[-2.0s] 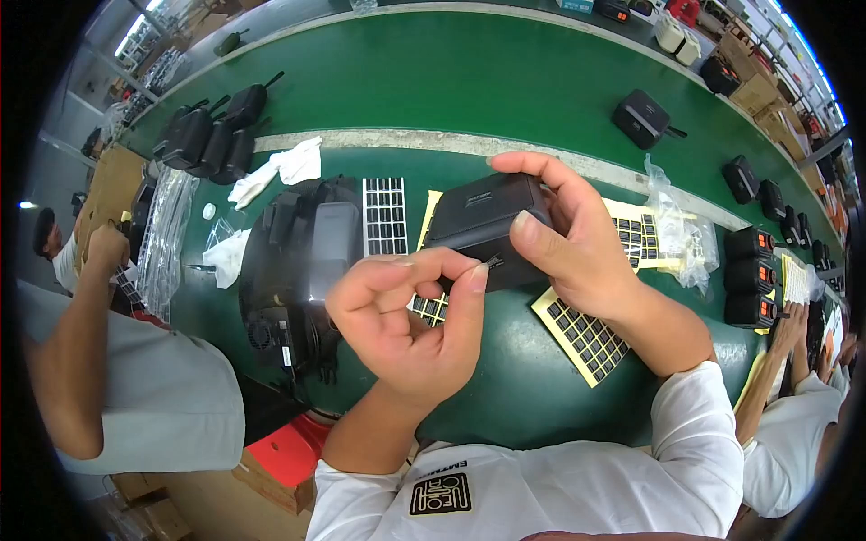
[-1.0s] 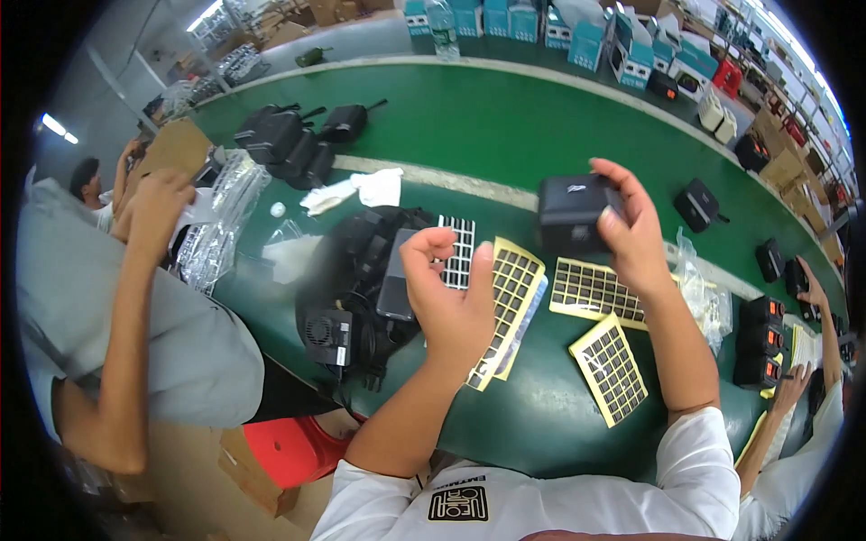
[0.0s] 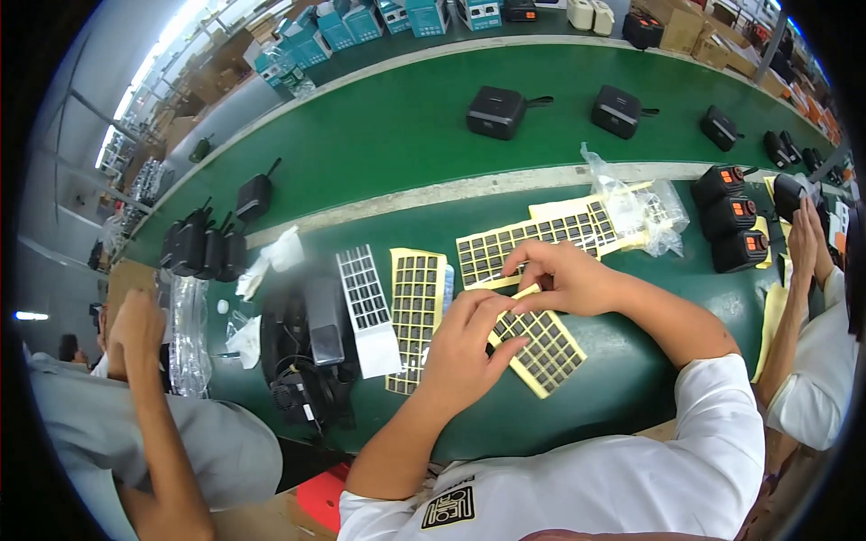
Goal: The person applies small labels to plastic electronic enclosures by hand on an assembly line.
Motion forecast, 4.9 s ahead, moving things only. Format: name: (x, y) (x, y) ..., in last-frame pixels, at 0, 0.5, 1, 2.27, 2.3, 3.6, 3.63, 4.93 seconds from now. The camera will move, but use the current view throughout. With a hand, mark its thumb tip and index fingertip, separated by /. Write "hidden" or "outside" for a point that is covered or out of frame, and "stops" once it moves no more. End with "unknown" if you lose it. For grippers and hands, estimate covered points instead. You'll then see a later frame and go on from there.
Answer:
black speaker enclosure: (253, 197) (253, 197) (253, 197) (253, 197) (253, 197) (253, 197) (253, 197) (389, 141)
small yellow label sheet: (539, 346) (526, 343) (528, 335) (528, 340) (527, 340) (520, 339) (520, 339) (520, 332)
small black label: hidden hidden hidden hidden hidden (481, 315) (483, 311) (664, 537)
left hand: (521, 335)/(512, 303) (492, 313)/(474, 288) (494, 319)/(479, 298) (494, 322)/(486, 320) (494, 322)/(486, 320) (463, 306)/(451, 300) (463, 306)/(451, 303) outside/(671, 494)
right hand: (518, 309)/(510, 276) (509, 320)/(502, 298) (509, 311)/(509, 296) (511, 322)/(508, 312) (511, 322)/(508, 312) (503, 315)/(496, 279) (503, 305)/(497, 266) (524, 124)/(524, 36)

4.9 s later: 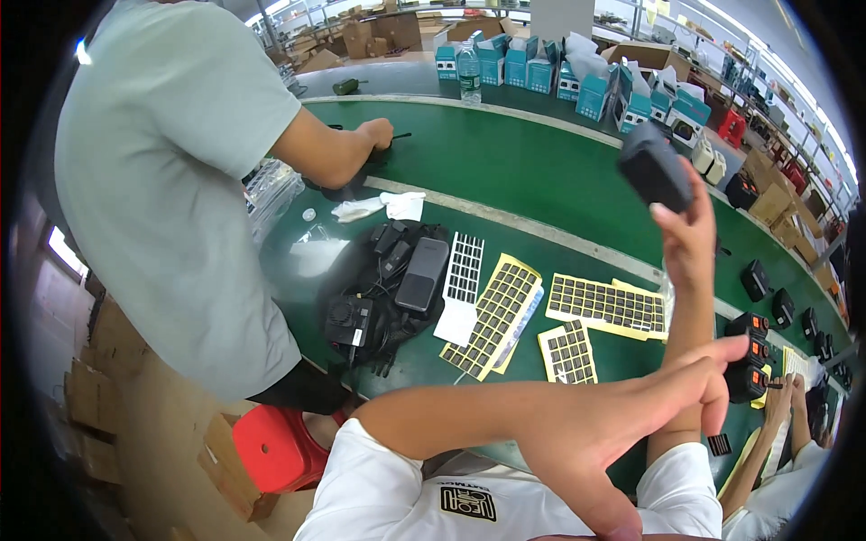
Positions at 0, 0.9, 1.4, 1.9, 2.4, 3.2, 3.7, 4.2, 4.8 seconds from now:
black speaker enclosure: (655, 168) (688, 247) (677, 244) (664, 243) (654, 236) (647, 220) (660, 230) (690, 249) (690, 249)
small black label: hidden (582, 116) (568, 123) (567, 133) (552, 134) (650, 389) (682, 346) (562, 298) (550, 294)
small black label: (719, 444) (644, 273) (644, 275) (641, 276) (632, 276) hidden hidden hidden hidden
left hand: outside/(717, 420) (636, 271)/(618, 270) (629, 270)/(618, 272) (628, 272)/(614, 273) (634, 272)/(594, 271) (645, 374)/(697, 338) (628, 382)/(671, 377) (547, 316)/(561, 304) (548, 322)/(550, 310)
right hand: (654, 209)/(674, 156) (651, 310)/(671, 203) (647, 314)/(666, 205) (647, 315)/(667, 207) (648, 313)/(672, 201) (639, 239)/(671, 210) (646, 240)/(679, 218) (609, 220)/(631, 187) (455, 187)/(465, 139)

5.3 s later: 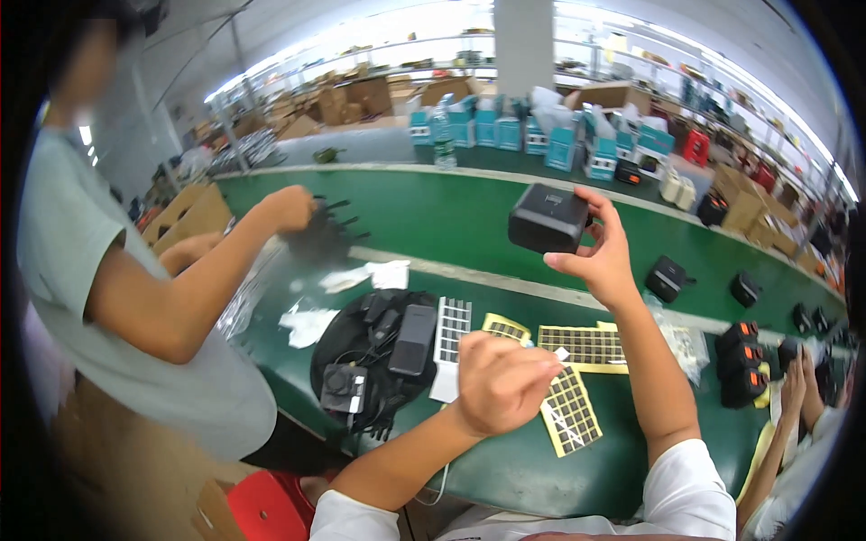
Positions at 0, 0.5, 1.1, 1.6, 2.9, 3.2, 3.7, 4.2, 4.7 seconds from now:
black speaker enclosure: (548, 219) (626, 269) (608, 268) (600, 273) (584, 279) (583, 278) (565, 250) (610, 258) (633, 265)
small black label: (562, 354) (636, 309) (620, 300) (628, 305) (625, 306) (626, 310) (583, 264) hidden hidden
left hand: (548, 361)/(550, 351) (618, 310)/(560, 277) (594, 299)/(544, 270) (604, 307)/(564, 284) (596, 313)/(571, 296) (618, 317)/(599, 301) (556, 265)/(517, 227) (600, 301)/(591, 277) (601, 334)/(601, 327)
right hand: (550, 264)/(576, 194) (629, 336)/(652, 224) (620, 332)/(650, 225) (620, 338)/(645, 228) (621, 344)/(640, 236) (621, 343)/(646, 233) (598, 292)/(612, 217) (611, 273)/(638, 243) (557, 418)/(567, 405)

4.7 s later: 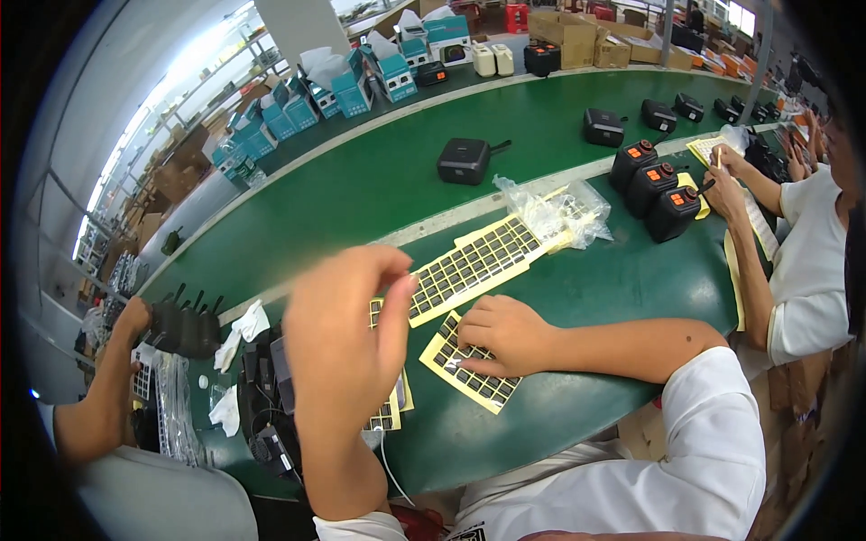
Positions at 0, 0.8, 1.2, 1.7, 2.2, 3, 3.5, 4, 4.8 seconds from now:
small yellow label sheet: (471, 365) (489, 370) (491, 376) (481, 378) (494, 363) (479, 391) (454, 366) (464, 359) (480, 361)
small black label: hidden hidden hidden hidden hidden (417, 303) (420, 325) (428, 314) (401, 309)
left hand: (404, 284)/(395, 280) (446, 347)/(434, 331) (439, 346)/(434, 339) (433, 344)/(432, 342) (451, 354)/(457, 350) (447, 342)/(408, 308) (458, 352)/(417, 323) (449, 349)/(403, 314) (432, 347)/(363, 301)
right hand: (468, 364)/(469, 346) (453, 339)/(449, 326) (451, 337)/(452, 333) (448, 333)/(451, 333) (458, 327)/(455, 315) (475, 371)/(463, 349) (466, 351)/(459, 332) (466, 344)/(463, 330) (454, 343)/(461, 335)

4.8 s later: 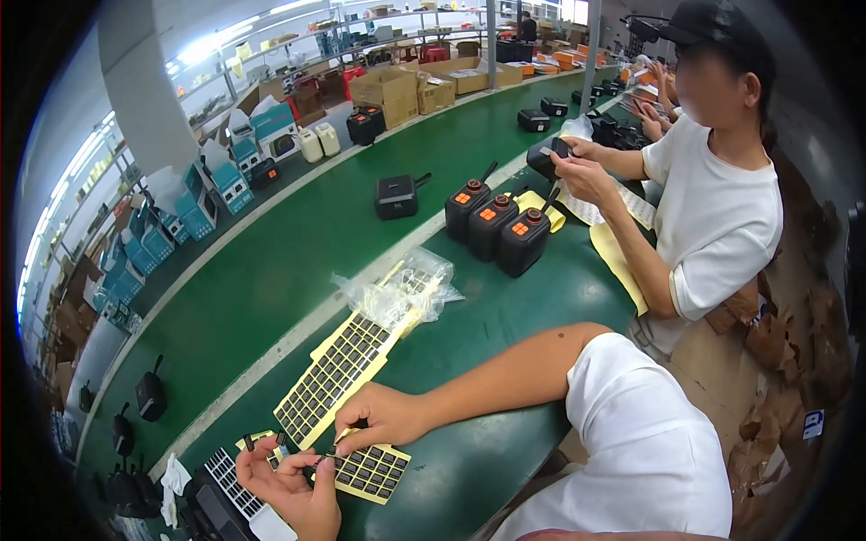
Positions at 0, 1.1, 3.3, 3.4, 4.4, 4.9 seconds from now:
black speaker enclosure: (150, 396) (150, 396) (191, 405) (191, 411) (218, 429) (225, 389)
small black label: (280, 440) (301, 445) (147, 478) (142, 472) (130, 457) hidden
small black label: (322, 461) (331, 455) (183, 469) (181, 469) (199, 469) (184, 471)
left hand: (324, 466)/(244, 442) (338, 464)/(282, 451) (195, 470)/(190, 473) (182, 477)/(178, 479) (205, 479)/(187, 487) (173, 468)/(123, 513)
right hand: (343, 454)/(348, 443) (344, 455)/(344, 450) (215, 422)/(179, 369) (221, 442)/(180, 383) (243, 496)/(174, 393) (244, 480)/(166, 348)

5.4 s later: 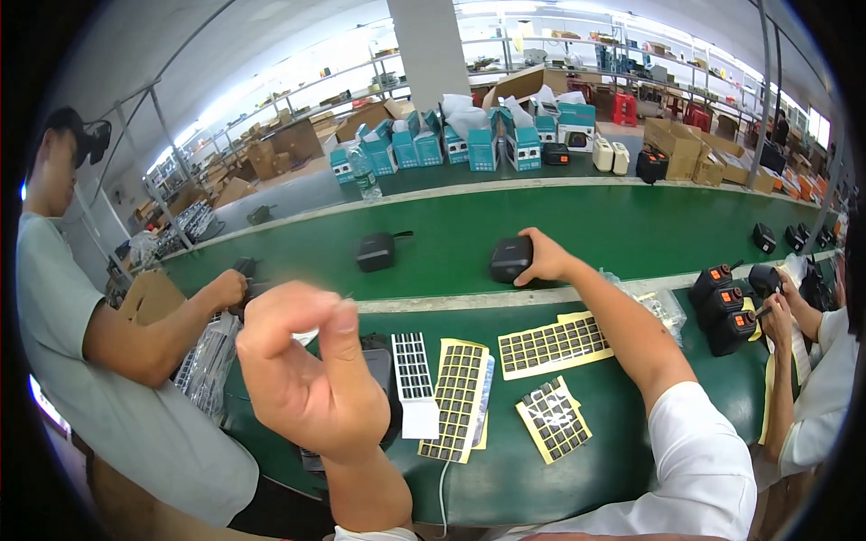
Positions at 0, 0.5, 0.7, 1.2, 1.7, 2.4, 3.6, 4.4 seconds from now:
black speaker enclosure: (511, 260) (544, 253) stops
black speaker enclosure: (375, 252) (375, 252) (375, 252) (384, 271) (620, 350) (566, 337) (575, 334) (607, 309)
small black label: hidden hidden (265, 272) (371, 320) (518, 370) (492, 346) (477, 344) (527, 344)
left hand: (332, 299)/(309, 304) (264, 291)/(246, 293) (259, 289)/(239, 281) (234, 311)/(203, 294) (492, 378)/(397, 358) (482, 368)/(403, 338) (462, 357)/(399, 344) (506, 349)/(435, 329)
right hand: (517, 285)/(519, 235) (410, 280)/(404, 228) (401, 276)/(394, 226) (443, 251)/(430, 246) (594, 366)/(509, 266) (504, 412)/(488, 277) (502, 406)/(502, 293) (508, 397)/(519, 272)

